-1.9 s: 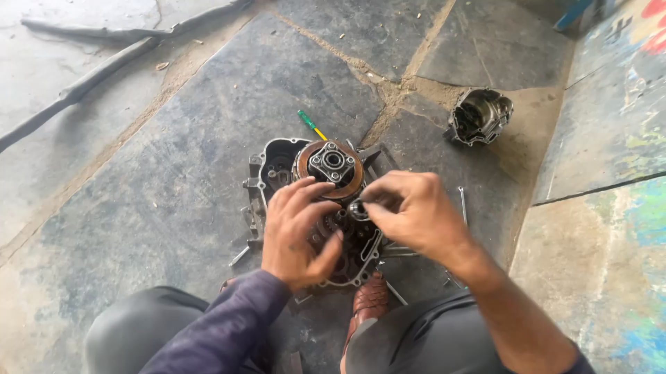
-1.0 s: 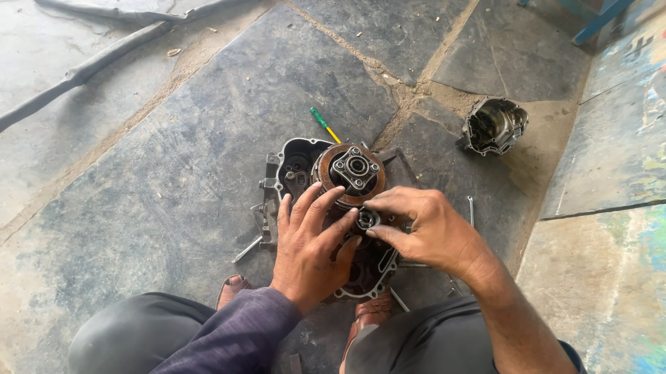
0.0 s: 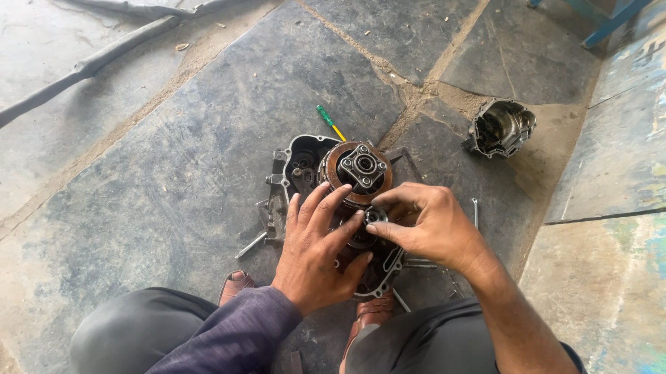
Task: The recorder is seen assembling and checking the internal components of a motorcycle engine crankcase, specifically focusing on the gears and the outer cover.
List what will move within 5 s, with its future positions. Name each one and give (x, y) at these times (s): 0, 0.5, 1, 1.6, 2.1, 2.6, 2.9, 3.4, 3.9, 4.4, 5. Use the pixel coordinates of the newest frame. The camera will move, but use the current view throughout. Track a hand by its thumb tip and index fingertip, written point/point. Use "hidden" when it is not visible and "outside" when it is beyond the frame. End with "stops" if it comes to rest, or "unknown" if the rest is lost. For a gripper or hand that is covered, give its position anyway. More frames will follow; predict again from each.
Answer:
left hand: (364, 258)/(361, 218) (362, 258)/(359, 218) (367, 277)/(363, 220) (366, 280)/(374, 226) (358, 268)/(364, 228) (352, 258)/(362, 229) (349, 255)/(360, 231) (352, 257)/(359, 231) (352, 261)/(361, 224) (356, 270)/(364, 228) (358, 274)/(359, 225)
right hand: (374, 231)/(377, 204) (374, 230)/(374, 203) (381, 217)/(383, 204) (393, 210)/(388, 199) (381, 209)/(376, 198) (380, 222)/(379, 206) (381, 225)/(377, 207) (381, 232)/(374, 203) (372, 233)/(369, 212) stops

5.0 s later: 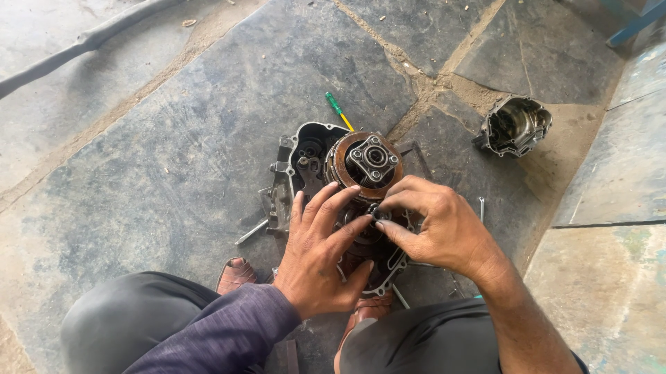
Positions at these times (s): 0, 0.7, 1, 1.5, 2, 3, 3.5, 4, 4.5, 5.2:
left hand: (364, 270)/(369, 220) (369, 283)/(376, 225) (370, 280)/(369, 218) (370, 277)/(361, 197) (364, 265)/(355, 196) (322, 212)/(291, 170) (291, 193)/(281, 172) (293, 196)/(285, 173) (294, 197)/(287, 175) (301, 195)/(287, 177)
right hand: (381, 227)/(382, 211) (383, 225)/(384, 207) (384, 225)/(385, 206) (372, 226)/(377, 199) (372, 229)/(377, 204) (368, 228)/(379, 203) (366, 222)/(382, 203) (368, 228)/(383, 205) (366, 231)/(382, 205) (371, 234)/(384, 205)

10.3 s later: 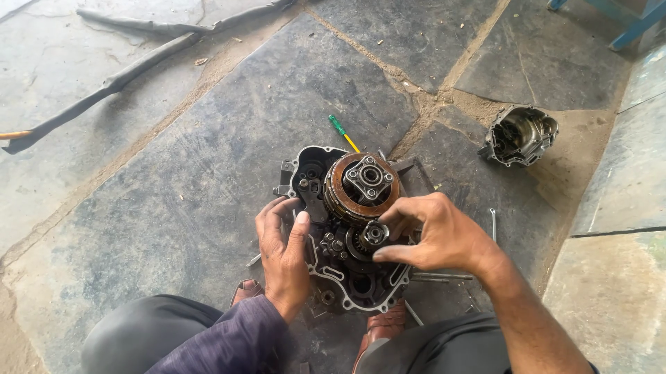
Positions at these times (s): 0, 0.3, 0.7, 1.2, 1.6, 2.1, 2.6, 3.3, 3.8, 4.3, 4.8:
slotted round metal nut: (376, 233) (377, 232) (372, 229) (358, 222) (358, 222) (358, 222) (358, 222) (358, 222) (358, 222) (358, 222) (357, 228)
teal-handled long-nose pliers: hidden hidden hidden hidden (468, 310) (464, 316) (448, 318) (663, 322) (404, 201) (367, 202) (373, 201)
left hand: (302, 216)/(298, 201) (304, 217)/(299, 202) (308, 219)/(300, 202) (324, 229)/(308, 199) (263, 249)/(238, 226) (309, 246)/(292, 228) (327, 240)/(304, 218) (362, 245)/(348, 217) (349, 246)/(337, 223) stops
right hand: (380, 252)/(385, 225) (381, 242)/(384, 227) (373, 240)/(385, 223) outside/(644, 242) (448, 348)/(454, 355) (459, 318)/(452, 321) (454, 319)/(455, 324) outside (409, 189)/(399, 157) (375, 230)/(344, 187) (385, 222)/(363, 196)

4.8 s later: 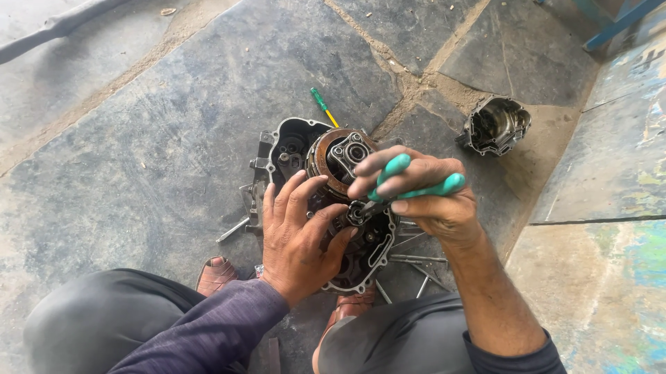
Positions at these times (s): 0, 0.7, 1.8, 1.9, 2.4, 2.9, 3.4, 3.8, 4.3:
teal-handled long-nose pliers: (395, 190) (408, 193) (406, 194) (406, 195) (404, 196) (413, 191) (415, 189) (402, 198) (412, 193)
right hand: (400, 211)/(384, 184) (403, 165)/(427, 156) (420, 196)/(404, 134) (418, 196)/(404, 143) (411, 206)/(393, 166) (436, 169)/(455, 130) (437, 213)/(417, 97) (429, 233)/(380, 124) (438, 172)/(467, 143)

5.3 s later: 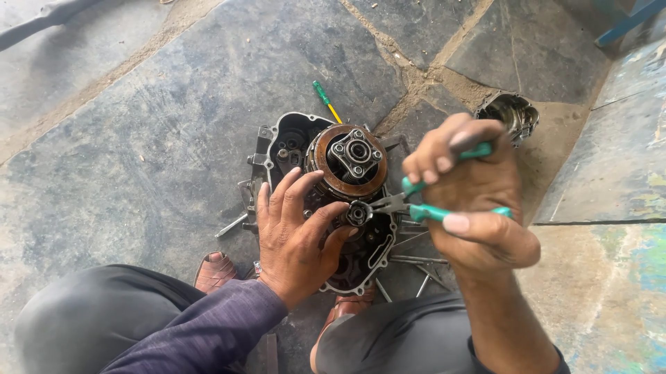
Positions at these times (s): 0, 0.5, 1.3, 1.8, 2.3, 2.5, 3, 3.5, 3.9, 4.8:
teal-handled long-nose pliers: (429, 197) (413, 201) (407, 202) (410, 202) (416, 206) (416, 206) (412, 208) (659, 281) (500, 323) (379, 356)
left hand: (349, 231)/(343, 207) (351, 231)/(344, 205) (349, 228)/(343, 208) (352, 227)/(342, 207) (352, 235)/(330, 225) (353, 234)/(330, 236) (355, 235)/(331, 235) (346, 238)/(325, 217) (267, 245)/(247, 237) unknown
right hand: (458, 210)/(471, 148) (458, 239)/(388, 130) (434, 216)/(416, 179) (423, 197)/(424, 154) (422, 197)/(420, 158) (424, 198)/(422, 162) (428, 199)/(423, 161) outside (380, 344)/(378, 345) (399, 299)/(404, 301)

